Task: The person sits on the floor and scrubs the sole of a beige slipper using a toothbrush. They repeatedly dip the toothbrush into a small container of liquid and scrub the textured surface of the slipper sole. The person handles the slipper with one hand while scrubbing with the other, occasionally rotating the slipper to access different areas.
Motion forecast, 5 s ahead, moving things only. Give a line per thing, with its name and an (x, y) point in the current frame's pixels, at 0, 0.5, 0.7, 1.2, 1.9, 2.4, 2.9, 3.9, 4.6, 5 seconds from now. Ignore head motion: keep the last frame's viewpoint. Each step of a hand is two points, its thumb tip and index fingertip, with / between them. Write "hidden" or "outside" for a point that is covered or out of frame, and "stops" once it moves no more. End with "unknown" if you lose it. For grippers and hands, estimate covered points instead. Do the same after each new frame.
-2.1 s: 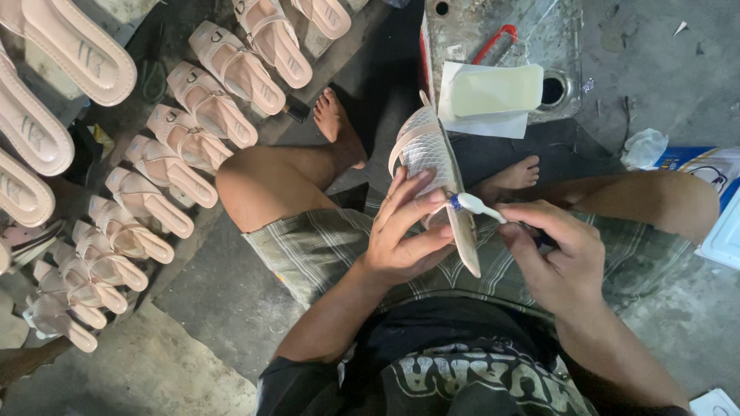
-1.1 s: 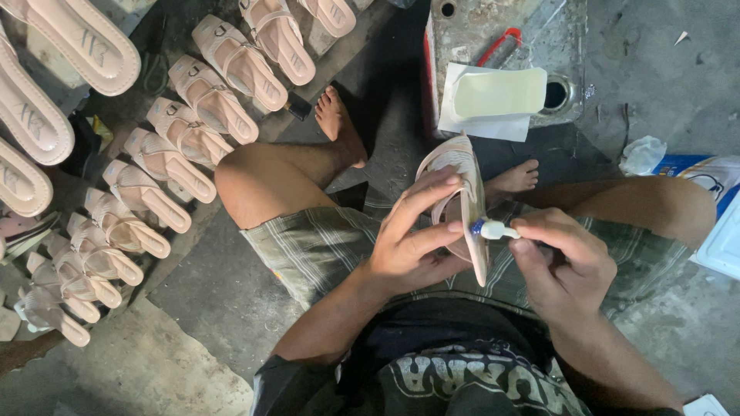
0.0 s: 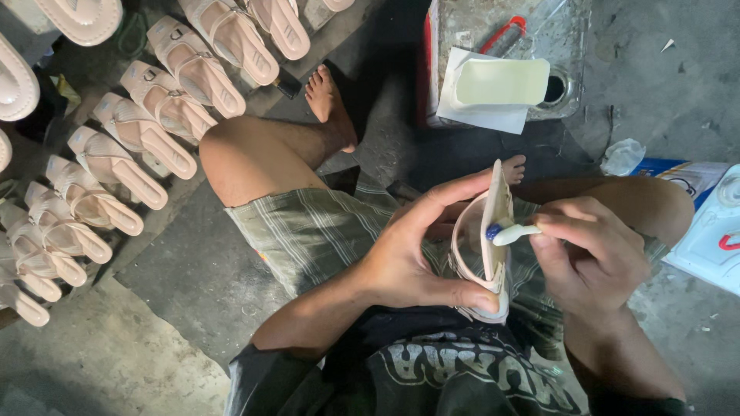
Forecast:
white and blue toothbrush: (530, 230) (529, 255) (527, 256) (545, 118) (525, 199) (512, 233) (513, 242) (542, 91) (506, 204) (507, 222)
beige slipper with mesh upper: (488, 240) (471, 254) (475, 260) (432, 240) (464, 242) (476, 249) (474, 254) (458, 249) (470, 244) (467, 254)
left hand: (483, 311)/(479, 185) (470, 308)/(473, 180) (460, 303)/(475, 180) (380, 169)/(439, 178) (433, 204)/(455, 162) (453, 218)/(472, 171) (450, 219)/(471, 173) (448, 249)/(432, 171) (463, 260)/(451, 162) (459, 275)/(451, 170)
right hand: (534, 228)/(546, 218) (540, 245)/(547, 238) (538, 249)/(536, 233) (554, 121)/(552, 113) (530, 202)/(530, 189) (520, 230)/(528, 218) (520, 237)/(530, 226) (551, 87)/(550, 88) (514, 215)/(517, 201) (515, 230)/(516, 215)

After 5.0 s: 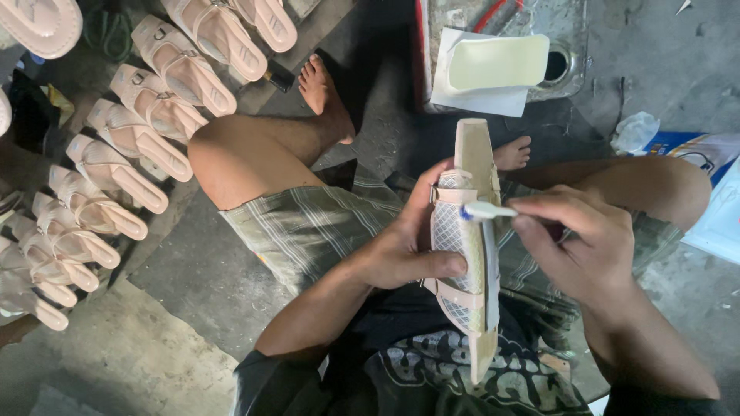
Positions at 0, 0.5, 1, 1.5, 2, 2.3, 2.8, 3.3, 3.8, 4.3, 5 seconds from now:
white and blue toothbrush: (509, 213) (534, 75) (545, 148) (503, 202) (513, 238) (522, 261) (522, 248) (528, 244) (527, 261) (531, 264) (573, 246)
beige slipper with mesh upper: (468, 246) (460, 279) (438, 199) (463, 221) (449, 203) (438, 194) (446, 194) (445, 195) (431, 184) (427, 179) (480, 181)
left hand: (460, 268)/(450, 160) (430, 329)/(452, 197) (431, 246)/(405, 133) (459, 273)/(433, 142) (461, 260)/(435, 133) (448, 245)/(424, 124) (450, 248)/(407, 129) (458, 249)/(405, 129) (446, 233)/(395, 126) (439, 219)/(394, 123) (485, 225)/(460, 145)
right hand: (517, 220)/(518, 205) (539, 72)/(540, 69) (551, 154)/(551, 144) (510, 206)/(514, 194) (518, 237)/(525, 226) (530, 256)/(536, 244) (535, 248)/(542, 236) (539, 243)/(546, 233) (541, 260)/(545, 247) (537, 260)/(547, 247) (520, 202)/(548, 201)

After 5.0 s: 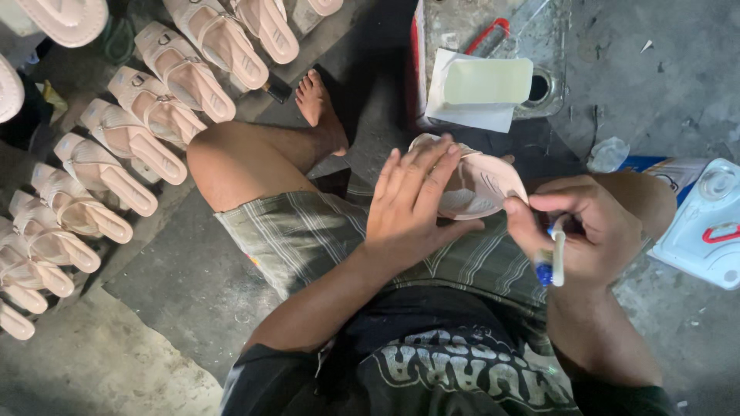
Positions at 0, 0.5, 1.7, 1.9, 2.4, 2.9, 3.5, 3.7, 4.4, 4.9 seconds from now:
white and blue toothbrush: (558, 245) (523, 91) (490, 233) (494, 236) (527, 92) (545, 159) (518, 201) (519, 204) (537, 192) (530, 207)
beige slipper with mesh upper: (472, 185) (412, 170) (444, 175) (451, 184) (427, 196) (453, 195) (473, 219) (471, 231) (466, 255) (465, 251)
left hand: (476, 228)/(453, 150) (434, 193)/(397, 135) (451, 212)/(447, 203) (457, 211)/(446, 180) (424, 187)/(395, 121) (447, 223)/(445, 159) (469, 251)/(479, 193) (467, 255)/(476, 189) (471, 237)/(476, 150) (464, 226)/(465, 136)
right hand: (509, 204)/(535, 203) (530, 94)/(526, 89) (493, 241)/(498, 228) (498, 240)/(503, 228) (529, 90)/(530, 86) (555, 171)/(554, 150) (521, 208)/(529, 194) (522, 208)/(533, 195) (546, 185)/(558, 181) (539, 197)/(553, 194)

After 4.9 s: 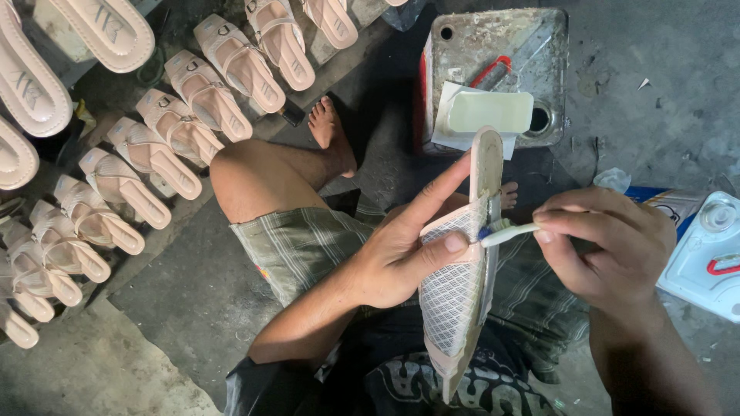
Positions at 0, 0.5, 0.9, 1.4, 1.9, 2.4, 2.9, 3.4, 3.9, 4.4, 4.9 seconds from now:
white and blue toothbrush: (528, 228) (528, 223) (528, 123) (548, 147) (509, 210) (517, 217) (514, 256) (520, 223) (529, 124) (509, 246) (514, 270)
beige slipper with mesh upper: (465, 266) (463, 266) (450, 260) (440, 242) (461, 267) (463, 275) (461, 258) (462, 262) (442, 248) (457, 236) (454, 231)
left hand: (464, 242)/(466, 160) (466, 246)/(471, 161) (434, 216)/(445, 159) (426, 215)/(436, 192) (464, 250)/(476, 231) (464, 258)/(481, 239) (450, 238)/(466, 223) (450, 248)/(468, 225) (425, 224)/(439, 209) (448, 240)/(459, 213) (448, 236)/(461, 210)
right hand: (537, 219)/(550, 216) (541, 214)/(553, 211) (536, 127)/(536, 121) (552, 146)/(551, 140) (514, 217)/(518, 206) (525, 218)/(531, 209) (519, 253)/(524, 242) (528, 220)/(533, 211) (542, 129)/(539, 126) (516, 254)/(514, 242) (521, 268)/(525, 257)

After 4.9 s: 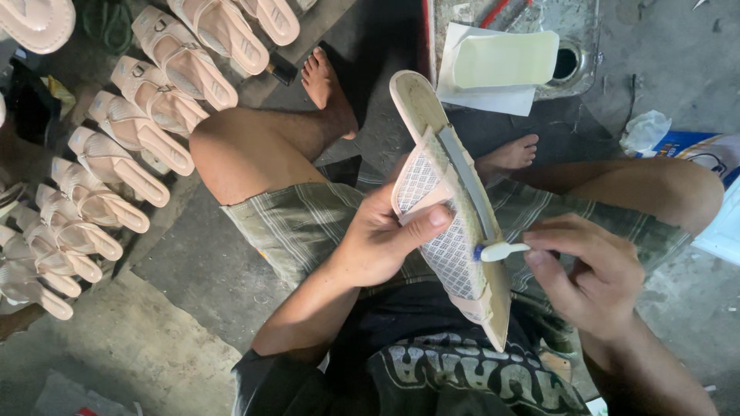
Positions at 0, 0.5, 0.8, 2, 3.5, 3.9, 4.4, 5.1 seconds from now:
white and blue toothbrush: (521, 247) (550, 231) (531, 73) (513, 249) (523, 279) (569, 160) (605, 68) outside
beige slipper with mesh upper: (451, 210) (450, 212) (435, 218) (441, 195) (433, 193) (441, 200) (469, 209) (549, 34)
left hand: (444, 217)/(459, 184) (428, 201)/(439, 184) (393, 193)/(431, 164) (430, 201)/(439, 174) (420, 194)/(429, 173) (412, 215)/(409, 151) (421, 209)/(407, 171) (496, 116)/outside
right hand: (530, 244)/(534, 233) (551, 226)/(554, 215) (542, 68)/(536, 64) (520, 251)/(526, 242) (540, 270)/(546, 262) (519, 198)/(521, 176) (555, 209)/(552, 114) (599, 28)/outside

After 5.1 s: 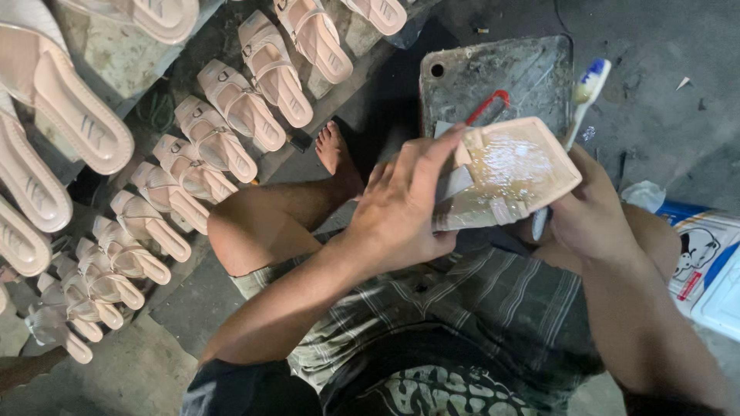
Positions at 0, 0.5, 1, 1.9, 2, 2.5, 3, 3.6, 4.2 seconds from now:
white and blue toothbrush: (572, 136) (696, 141) (708, 164) (696, 181) (668, 166) (468, 269) (496, 242) (493, 208) (437, 321)
beige slipper with mesh upper: (491, 179) outside outside outside outside hidden hidden hidden hidden
beige slipper with mesh upper: (377, 10) (377, 10) (377, 10) (335, 19) (340, 37) (400, 225) (393, 293) (351, 268) (387, 260)
left hand: (450, 236)/(454, 124) outside outside (325, 9)/outside (313, 22)/outside (364, 263)/(355, 207) (346, 279)/(368, 235) (372, 308)/(319, 241) (405, 327)/(383, 323)
right hand: (536, 172)/(532, 143) (662, 157)/(659, 158) (675, 181)/(676, 172) (663, 193)/(664, 184) (613, 184)/(621, 183) (409, 328)/(443, 283) (483, 260)/(509, 248) (498, 214)/(499, 206) (445, 333)/(442, 318)

